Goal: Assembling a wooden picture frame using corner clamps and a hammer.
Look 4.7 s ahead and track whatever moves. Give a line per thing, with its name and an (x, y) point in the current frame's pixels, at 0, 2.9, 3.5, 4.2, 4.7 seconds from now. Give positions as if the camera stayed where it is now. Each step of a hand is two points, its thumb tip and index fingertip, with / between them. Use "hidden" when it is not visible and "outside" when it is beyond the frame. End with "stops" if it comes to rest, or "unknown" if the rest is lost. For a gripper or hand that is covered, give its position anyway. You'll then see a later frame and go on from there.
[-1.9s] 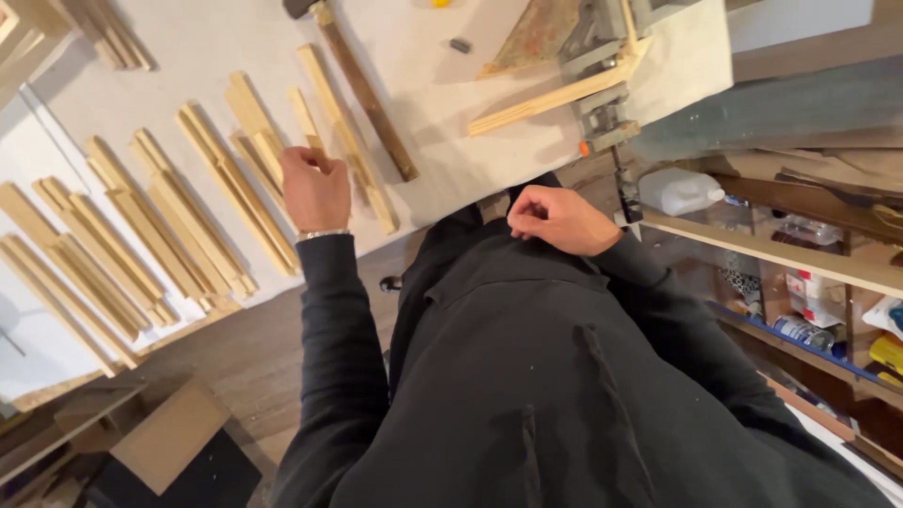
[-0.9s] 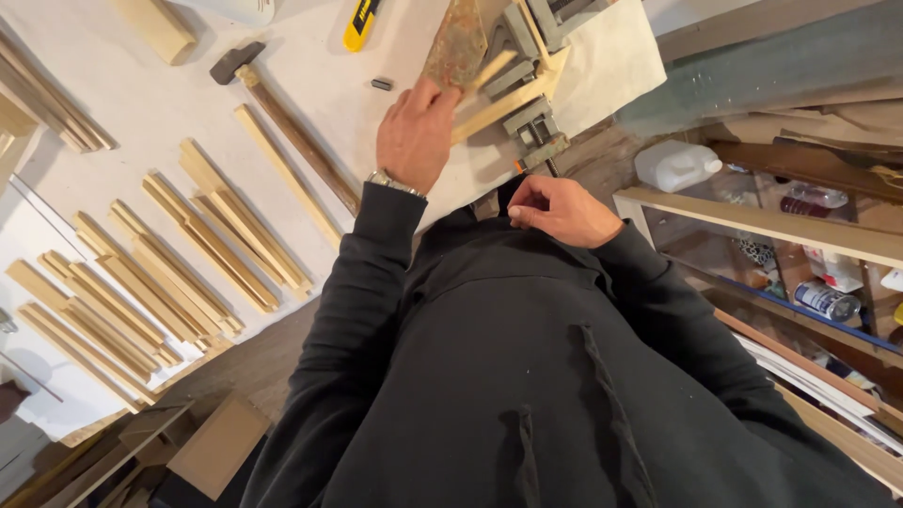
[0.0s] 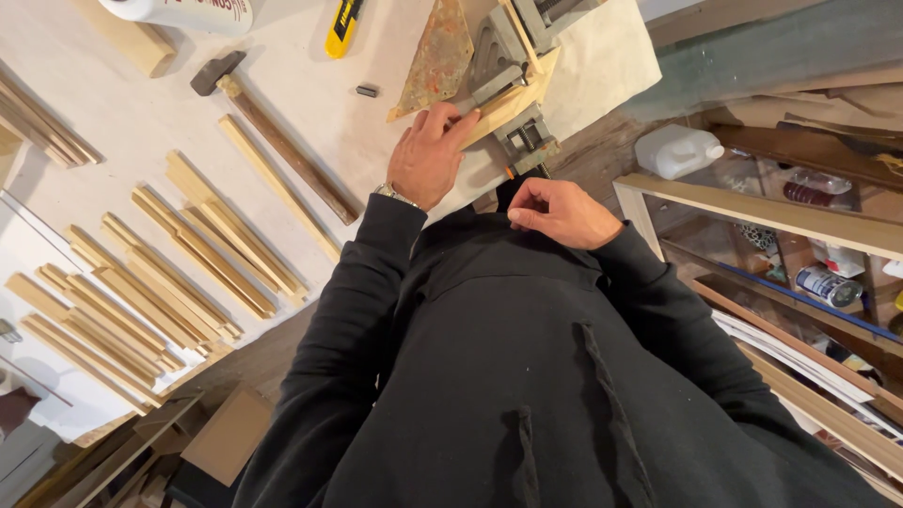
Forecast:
thin wooden strip: (480, 109) (441, 86) (431, 99) (438, 93) (438, 93)
rusty triangular plate: (439, 59) (456, 27) (443, 42) (460, 22) (507, 14)
left hand: (461, 161)/(477, 115) (413, 118)/(386, 53) (364, 141)/(385, 111) (368, 139)/(376, 91) (529, 54)/outside
right hand: (514, 214)/(518, 215) outside (455, 73)/(423, 43) outside (543, 213)/(569, 182)

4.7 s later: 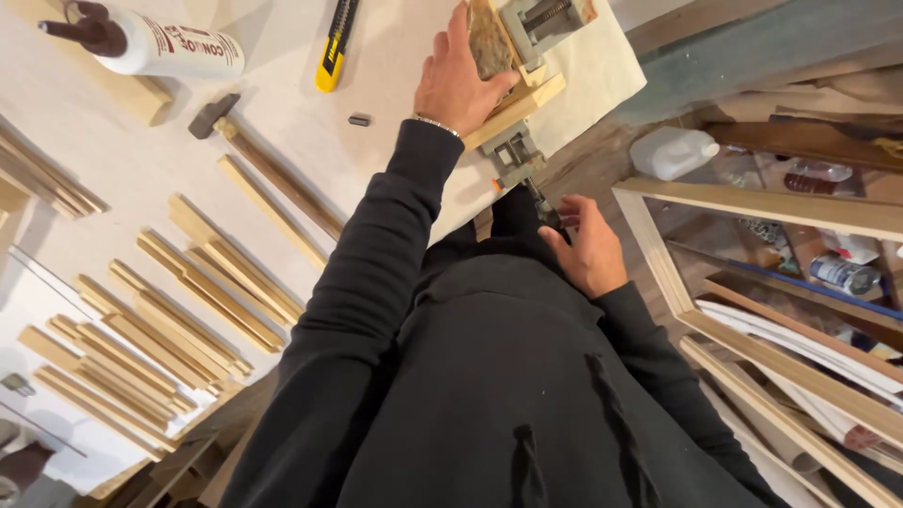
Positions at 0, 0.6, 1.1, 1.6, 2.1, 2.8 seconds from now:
rusty triangular plate: (487, 45) (494, 53) (491, 54) (493, 65) stops
left hand: (514, 78)/(459, 1) (514, 81)/(463, 22) (514, 79)/(463, 19) (513, 82)/(496, 50) (505, 114)/(493, 47) (509, 115)/(498, 45)
right hand: (543, 230)/(567, 197) (574, 212)/(555, 226) (504, 177)/(512, 131) (502, 163)/(505, 125) (529, 170)/(548, 130) (571, 195)/(543, 223)

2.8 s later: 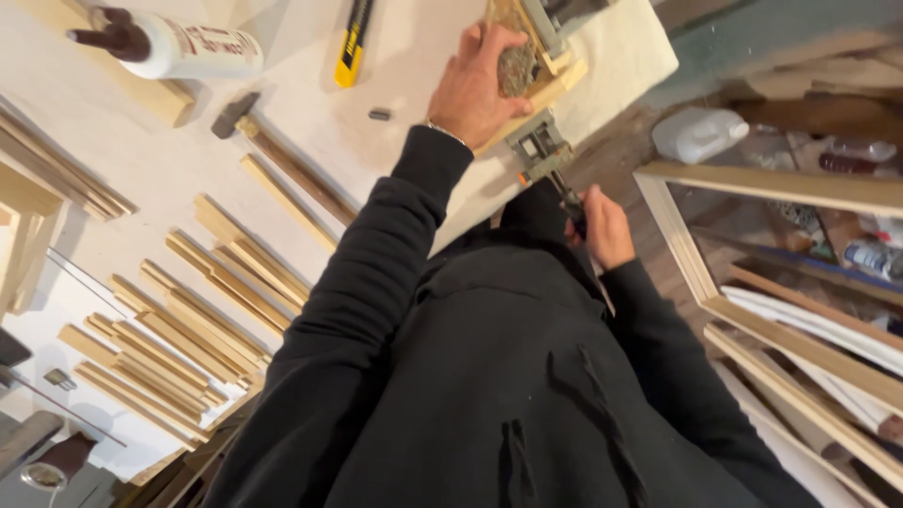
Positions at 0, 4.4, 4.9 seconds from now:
rusty triangular plate: (512, 61) (540, 82) (541, 75)
black clamp screw handle: (576, 212) (619, 148) (619, 148)
left hand: (528, 105)/(517, 32) outside outside
right hand: (590, 186)/(560, 215) outside outside

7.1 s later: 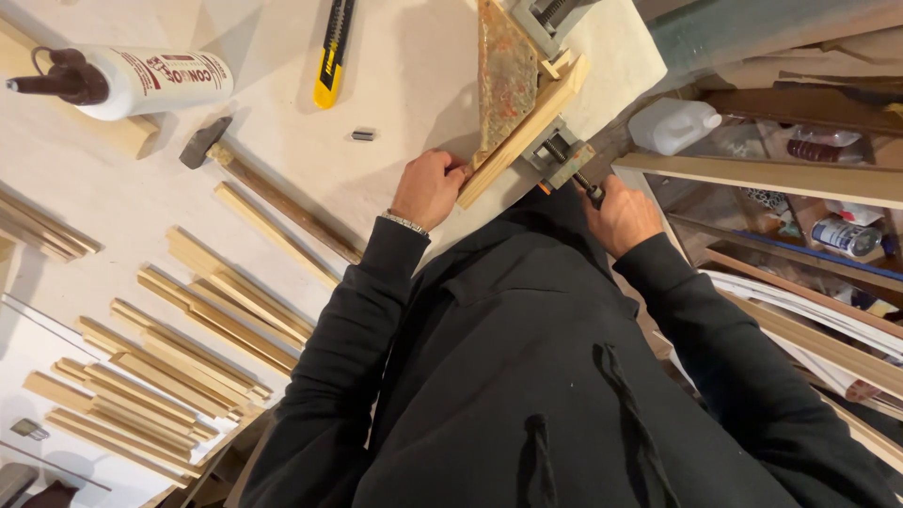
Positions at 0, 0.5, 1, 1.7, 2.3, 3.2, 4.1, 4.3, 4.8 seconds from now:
thin wooden strip: (497, 144) (497, 142) (500, 139) (503, 140) (513, 133) (530, 132) (529, 125) stops
black clamp screw handle: (598, 196) hidden hidden hidden hidden hidden (614, 200) (622, 189) (626, 186)
right hand: (582, 192)/(608, 201) (526, 181)/(595, 81) (522, 156)/(548, 93) (529, 158)/(556, 87) (572, 159)/(618, 91) (597, 140)/(616, 89) (605, 180)/(589, 207) (602, 186)/(595, 204) (605, 185)/(614, 187)

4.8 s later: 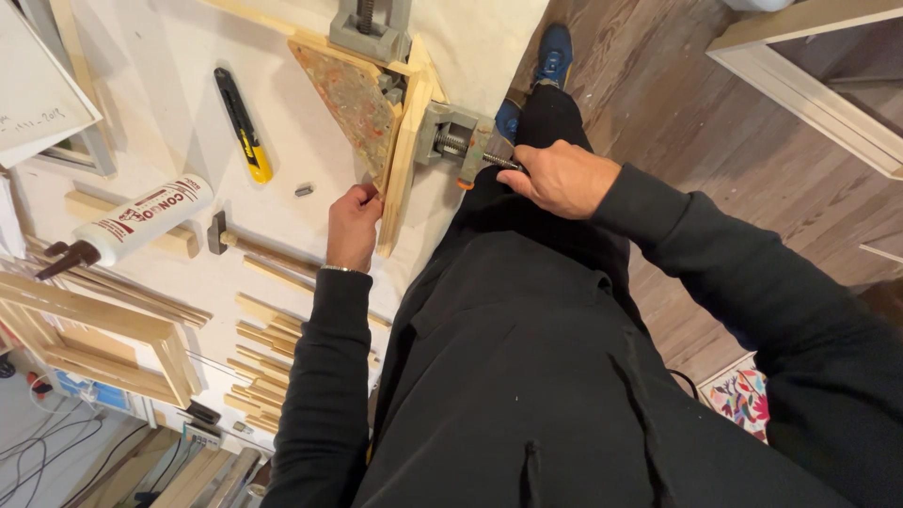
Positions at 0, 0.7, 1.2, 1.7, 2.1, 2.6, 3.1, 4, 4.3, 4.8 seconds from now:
thin wooden strip: (394, 150) (399, 153) (402, 153) (404, 148) (406, 151) (410, 155) (428, 151) stops
black clamp screw handle: (531, 171) (531, 178) (533, 185) (545, 192) (545, 192) (545, 192) (545, 192) (545, 192) (557, 183) (565, 181)
left hand: (379, 198)/(385, 191) (385, 199)/(389, 195) (382, 199)/(388, 193) (385, 196)/(391, 193) (387, 199)/(391, 193) (383, 191)/(389, 183) (366, 253)/(368, 247) (506, 240)/(509, 227) (575, 167)/(584, 168) (583, 160)/(575, 160)
right hand: (501, 180)/(530, 171) (494, 189)/(525, 173) (502, 202)/(531, 208) (442, 90)/(458, 55) (449, 61)/(429, 52) (533, 88)/(540, 100) (421, 97)/(406, 76) outside outside outside

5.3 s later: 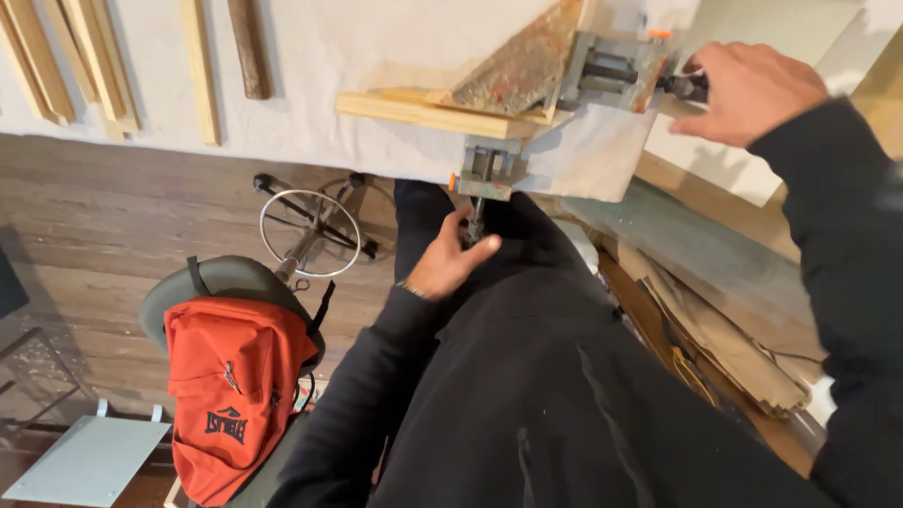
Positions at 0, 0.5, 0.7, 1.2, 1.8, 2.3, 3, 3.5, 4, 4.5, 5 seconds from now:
wooden-handled hammer: (246, 37) (246, 37) (246, 37) (246, 37) (246, 37) (246, 37) (246, 37) (246, 37) outside (303, 79) (479, 179)
small strip of metal nails: outside outside outside (298, 39) (233, 144) (226, 140) hidden hidden outside stops
black clamp screw handle: (473, 233) (443, 243) (443, 243) hidden hidden hidden hidden hidden hidden hidden hidden
left hand: (492, 242)/(470, 217) outside outside (272, 160)/(270, 147) (210, 145)/(211, 132) (208, 141)/(211, 133) (187, 119)/(177, 118) (173, 148)/(159, 143) (140, 135)/(121, 133) (285, 186)/(269, 177) (429, 255)/(421, 250)
right hand: (680, 119)/(714, 74) (579, 174)/(593, 202) (504, 204)/(524, 236) (320, 148)/(322, 148) (248, 151)/(257, 147) (249, 141)/(248, 148) (249, 141)/(252, 144) outside outside (313, 178)/(319, 178) (443, 247)/(445, 244)

